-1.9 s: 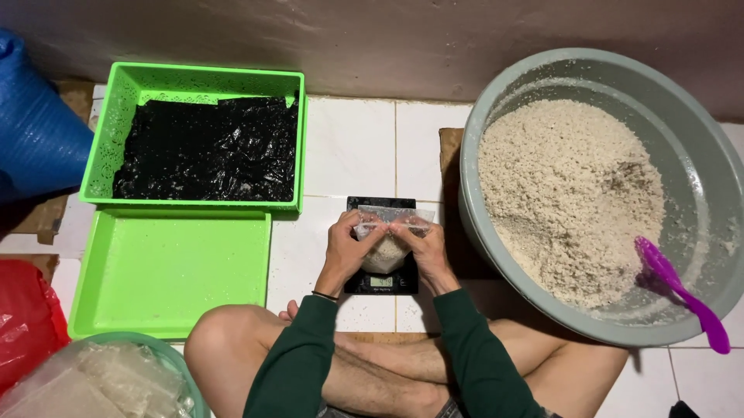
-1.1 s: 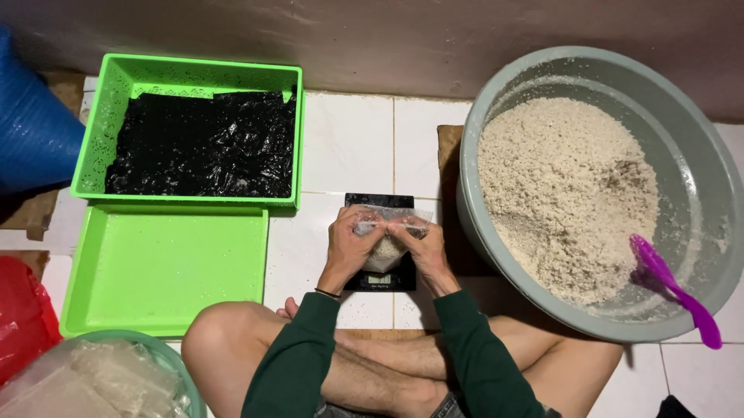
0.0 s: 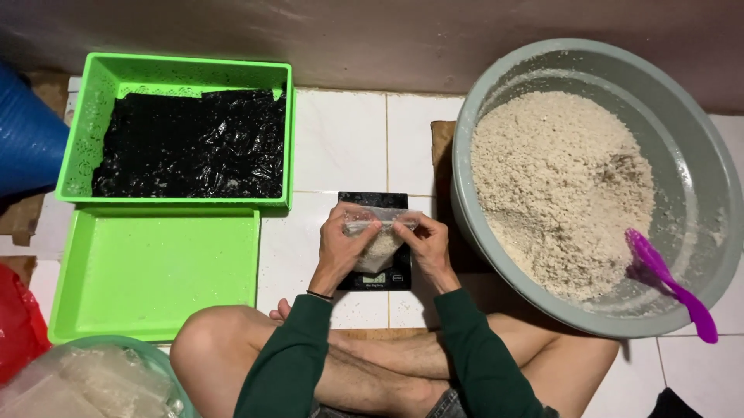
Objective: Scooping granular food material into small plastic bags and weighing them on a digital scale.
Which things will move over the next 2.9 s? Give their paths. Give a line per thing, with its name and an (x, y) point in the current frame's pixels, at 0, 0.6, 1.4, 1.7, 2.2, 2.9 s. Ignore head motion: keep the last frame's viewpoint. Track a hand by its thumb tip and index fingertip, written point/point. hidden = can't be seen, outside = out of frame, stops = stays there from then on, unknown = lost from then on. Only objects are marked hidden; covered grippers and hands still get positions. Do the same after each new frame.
small clear zip bag: (377, 239) (380, 241) (378, 242) (381, 241) (380, 243) (348, 262)
left hand: (382, 228)/(375, 226) (384, 226)/(376, 223) (381, 228)/(374, 225) (374, 225)/(369, 218) (359, 220)/(359, 220) (367, 282)/(315, 248)
right hand: (388, 226)/(394, 219) (392, 223)/(397, 218) (403, 224)/(406, 221) (410, 222)/(413, 218) (414, 221)/(414, 218) (382, 259)/(385, 249)

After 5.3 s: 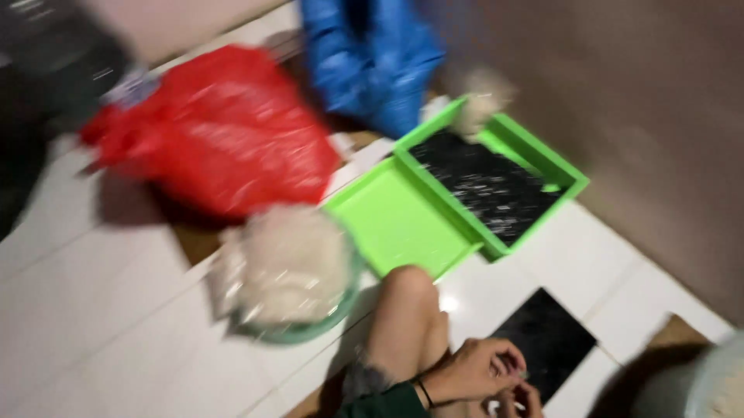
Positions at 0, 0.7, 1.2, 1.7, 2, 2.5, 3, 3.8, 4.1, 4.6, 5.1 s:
small clear zip bag: hidden (295, 266) (293, 267) (510, 303) (587, 404) (574, 398) (580, 391) (575, 391) (574, 377) (568, 381) (568, 371)
left hand: (512, 379)/(517, 371) (335, 282)/(287, 260) (329, 289)/(271, 256) (493, 375)/(474, 288) outside/(563, 377) (569, 396)/(570, 380) (572, 393)/(577, 379) (570, 385)/(571, 370) (565, 371)/(565, 356) (565, 381)/(557, 344) (600, 409)/(572, 311)
right hand: (505, 393)/(514, 381) (497, 388)/(502, 384) (489, 396)/(495, 385) (534, 402)/(530, 379) (574, 414)/(578, 402) (562, 403)/(566, 400) (561, 406)/(568, 397) (567, 408)/(586, 393) outside (599, 414)/(603, 400) (549, 400)/(560, 390)

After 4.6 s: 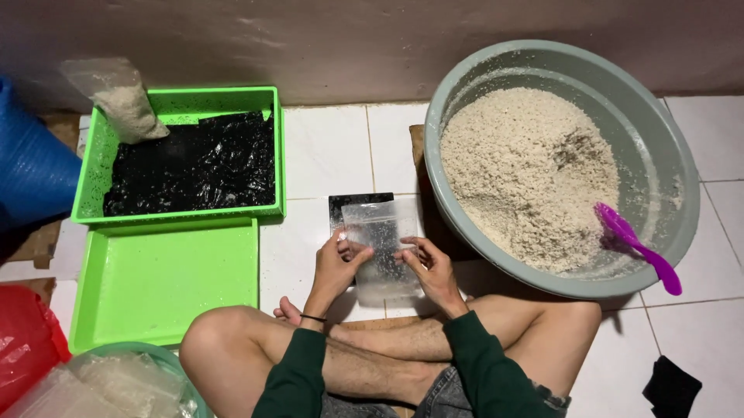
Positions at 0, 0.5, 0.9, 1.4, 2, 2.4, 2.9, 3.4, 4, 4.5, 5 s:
small clear zip bag: (377, 250) (363, 250) (368, 241) (366, 244) (381, 263) (398, 265) (397, 271) (397, 271) (389, 256) (378, 267) (459, 243)
left hand: (373, 253)/(352, 231) (391, 258)/(328, 206) (390, 266)/(357, 210) (388, 262)/(352, 223) (386, 289)/(382, 231) (394, 299)/(382, 219) (372, 249)/(380, 246) (359, 254)/(367, 258) (389, 309)/(360, 211) (405, 306)/(375, 229) (507, 282)/(459, 188)
right hand: (404, 252)/(401, 239) (371, 281)/(371, 268) (379, 278)/(388, 250) (385, 267)/(385, 249) (380, 293)/(397, 221) (392, 297)/(390, 237) (396, 265)/(380, 228) (406, 232)/(377, 228) (377, 286)/(383, 217) (376, 312)/(382, 231) (537, 254)/(534, 224)

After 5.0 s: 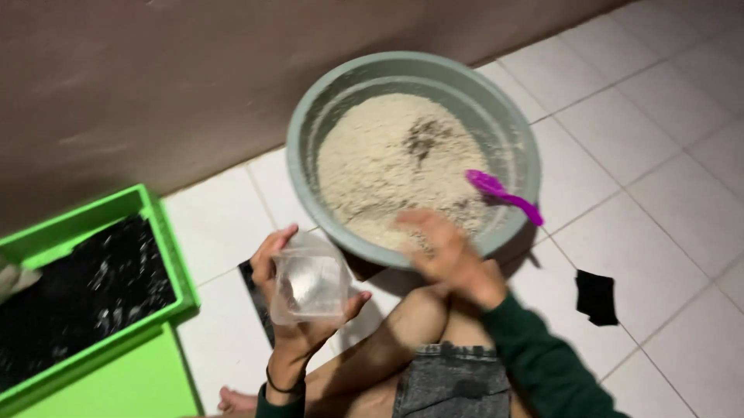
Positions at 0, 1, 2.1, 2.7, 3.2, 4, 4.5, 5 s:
small clear zip bag: (310, 282) (400, 187) stops
purple plastic scoop: (505, 195) (483, 176) (453, 150) (446, 157) (442, 155) (485, 166) (478, 185) (469, 147)
left hand: (370, 295)/(281, 237) (421, 216)/(374, 157) (425, 209)/(370, 162) (419, 204)/(370, 166) (421, 203)/(370, 165) (425, 204)/(373, 164) (419, 206)/(370, 162) (423, 211)/(374, 164)
right hand: (408, 250)/(395, 225) (499, 180)/(509, 197) (471, 153)/(482, 176) (459, 165)/(461, 162) (460, 165)/(465, 162) (493, 172)/(504, 179) (491, 189)/(496, 203) (486, 151)/(492, 169)

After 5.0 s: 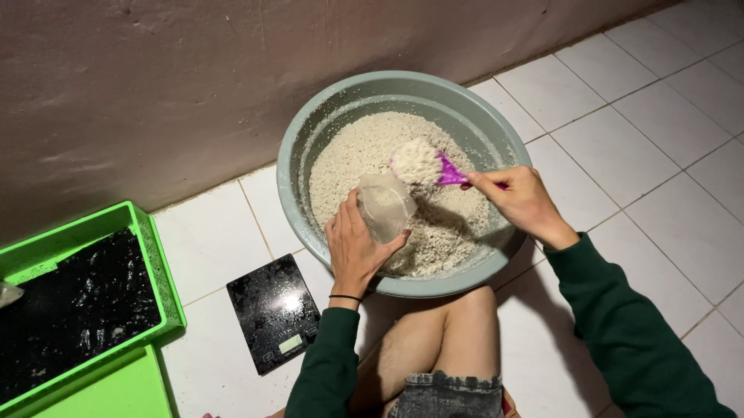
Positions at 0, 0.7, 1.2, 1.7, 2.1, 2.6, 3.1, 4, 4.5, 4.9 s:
purple plastic scoop: (456, 176) (439, 183) (439, 184) (436, 184) (435, 185) (465, 156) (469, 201) (460, 170) (440, 184) (435, 190)
right hand: (473, 180)/(479, 198) (455, 191)/(450, 184) (453, 191)/(454, 186) (454, 192)/(456, 187) (453, 191)/(456, 187) (484, 168)/(483, 163) (478, 201)/(489, 214) (478, 177)/(472, 178) (454, 193)/(450, 185) (452, 201)/(452, 195)

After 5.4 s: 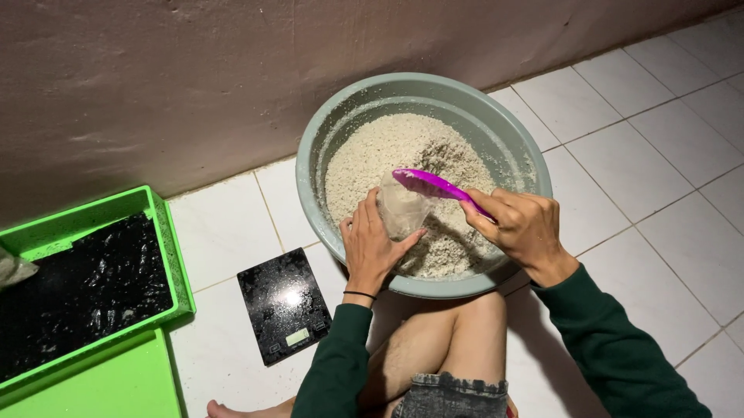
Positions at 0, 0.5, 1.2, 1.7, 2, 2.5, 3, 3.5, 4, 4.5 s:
purple plastic scoop: (451, 190) (488, 166) (481, 209) (484, 173) (459, 179) (453, 189) (447, 192) (504, 180) (484, 213) (493, 202)
right hand: (470, 202)/(471, 196) (503, 183)/(502, 173) (493, 215)/(492, 217) (501, 178)/(498, 183) (476, 190)/(472, 182) (471, 201)/(468, 196) (466, 203)/(465, 197) (509, 184)/(517, 193) (495, 215)/(497, 224) (510, 207)/(518, 224)

